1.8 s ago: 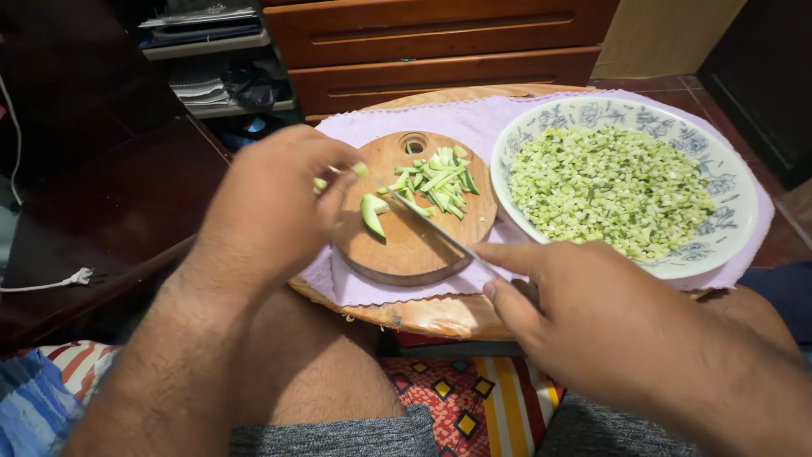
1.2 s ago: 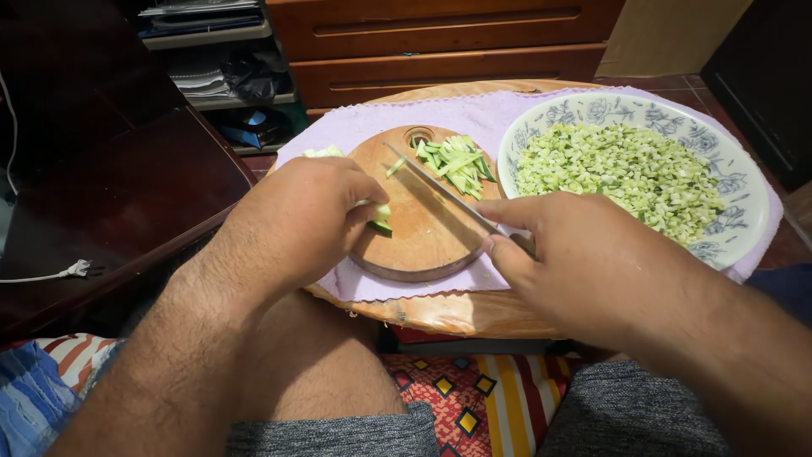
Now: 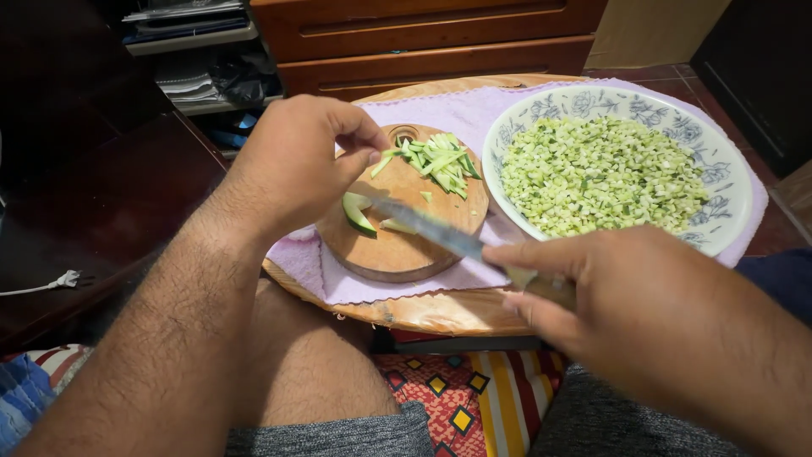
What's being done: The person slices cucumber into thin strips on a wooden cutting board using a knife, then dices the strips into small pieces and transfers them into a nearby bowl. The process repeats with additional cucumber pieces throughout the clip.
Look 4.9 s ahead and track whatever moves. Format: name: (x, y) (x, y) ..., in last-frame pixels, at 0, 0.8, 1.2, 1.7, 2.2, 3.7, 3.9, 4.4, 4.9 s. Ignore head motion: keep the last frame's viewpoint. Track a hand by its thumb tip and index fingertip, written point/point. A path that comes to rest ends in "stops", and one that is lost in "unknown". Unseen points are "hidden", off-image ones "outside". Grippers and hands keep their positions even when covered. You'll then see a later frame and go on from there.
kitchen knife: (467, 246) (506, 206) (481, 224) (486, 215) (474, 216) (430, 211) (428, 211) (415, 201) (427, 213)
left hand: (377, 156)/(381, 148) (373, 185)/(380, 176) (366, 200)/(385, 195) (379, 200)/(393, 197) (372, 213)/(395, 202) (380, 217)/(406, 210) (379, 218)/(403, 215) stops
right hand: (518, 311)/(508, 263) (547, 247)/(531, 250) (518, 258)/(512, 255) (525, 251)/(518, 246) (514, 256)/(507, 252) (487, 281)/(455, 214) (486, 273)/(458, 212) (482, 266)/(441, 194) (489, 302)/(445, 211)

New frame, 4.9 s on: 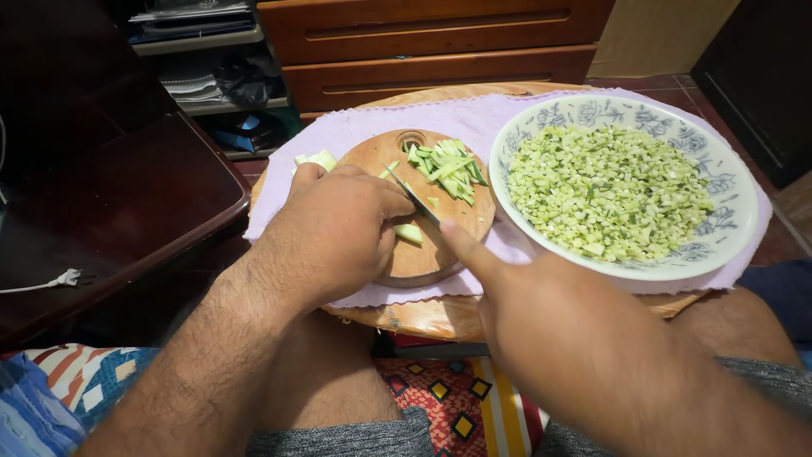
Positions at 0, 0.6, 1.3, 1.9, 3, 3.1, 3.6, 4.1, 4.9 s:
kitchen knife: (431, 218) (468, 200) (433, 236) (518, 184) (466, 219) (458, 217) (458, 219) (457, 217) (440, 210)
thin pale cucumber slice: (388, 169) (388, 169) (388, 169) (405, 173) (402, 191) stops
left hand: (384, 225)/(407, 221) (384, 214)/(402, 213) (343, 137)/(348, 135) (395, 170)/(396, 163) (358, 199)/(388, 192) (360, 208)/(395, 195) (360, 216)/(396, 197) (358, 218)/(394, 197) (361, 221)/(401, 195)
right hand: (493, 308)/(449, 217) (520, 264)/(482, 190) (500, 291)/(450, 236) (573, 240)/(529, 180) (523, 262)/(472, 214) (513, 259)/(465, 210) (510, 251)/(465, 207) (515, 252)/(468, 212) (494, 243)/(444, 207)

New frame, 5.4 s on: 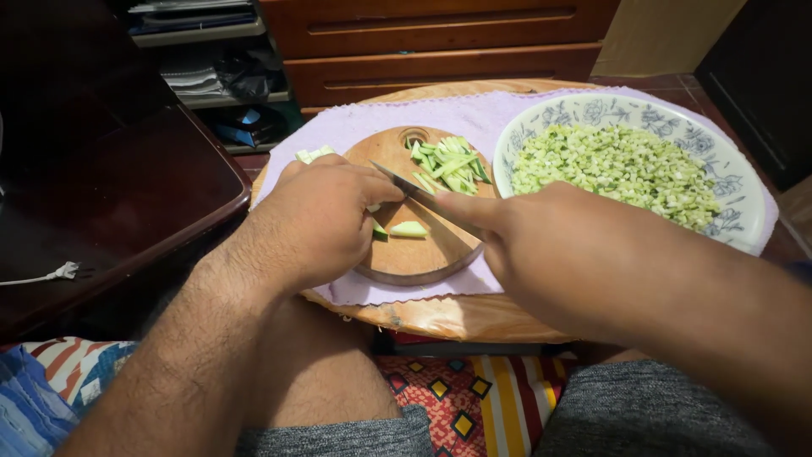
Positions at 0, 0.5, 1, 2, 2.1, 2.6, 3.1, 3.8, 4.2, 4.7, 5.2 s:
kitchen knife: (436, 207) (450, 201) (454, 207) (482, 212) (488, 221) (457, 231) (455, 237) (437, 222) (441, 214) (447, 228) (432, 218)
small pale cucumber wedge: (407, 230) (407, 230) (407, 230) (418, 217) (418, 216) (422, 207) (422, 211) hidden hidden (420, 211) hidden
left hand: (361, 214)/(400, 195) (362, 213)/(402, 194) (396, 201)/(412, 172) (406, 216)/(411, 199) (405, 212)/(406, 193) (423, 231)/(422, 219) (422, 229)/(421, 225) stops
right hand: (480, 243)/(436, 196) (496, 235)/(443, 194) (511, 262)/(465, 210) (540, 269)/(500, 217) (541, 272)/(499, 216) (525, 316)/(492, 253) (517, 326)/(485, 249) (496, 281)/(465, 233) (508, 281)/(467, 219) (505, 309)/(479, 244) (487, 274)/(455, 228)

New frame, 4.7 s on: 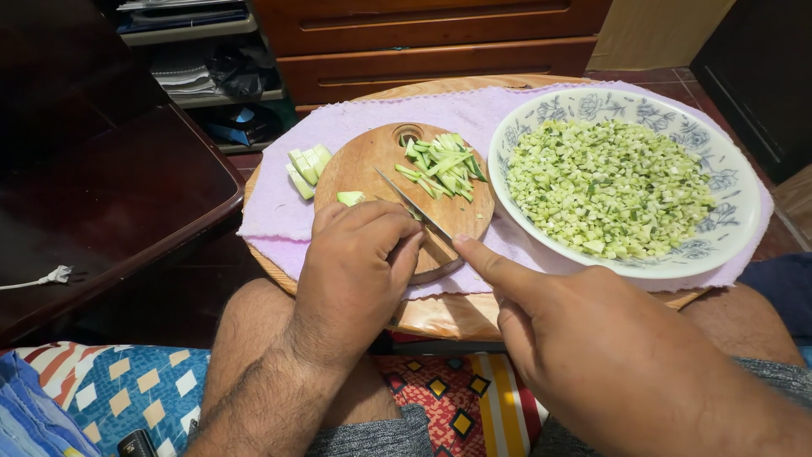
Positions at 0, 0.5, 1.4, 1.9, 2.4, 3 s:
kitchen knife: (443, 234) (428, 224) (438, 234) (433, 232) (420, 218) (423, 221)
right hand: (502, 315)/(476, 249) (484, 280)/(451, 233) (495, 308)/(460, 230) (488, 309)/(455, 234) (466, 284)/(441, 227) (473, 297)/(437, 230)

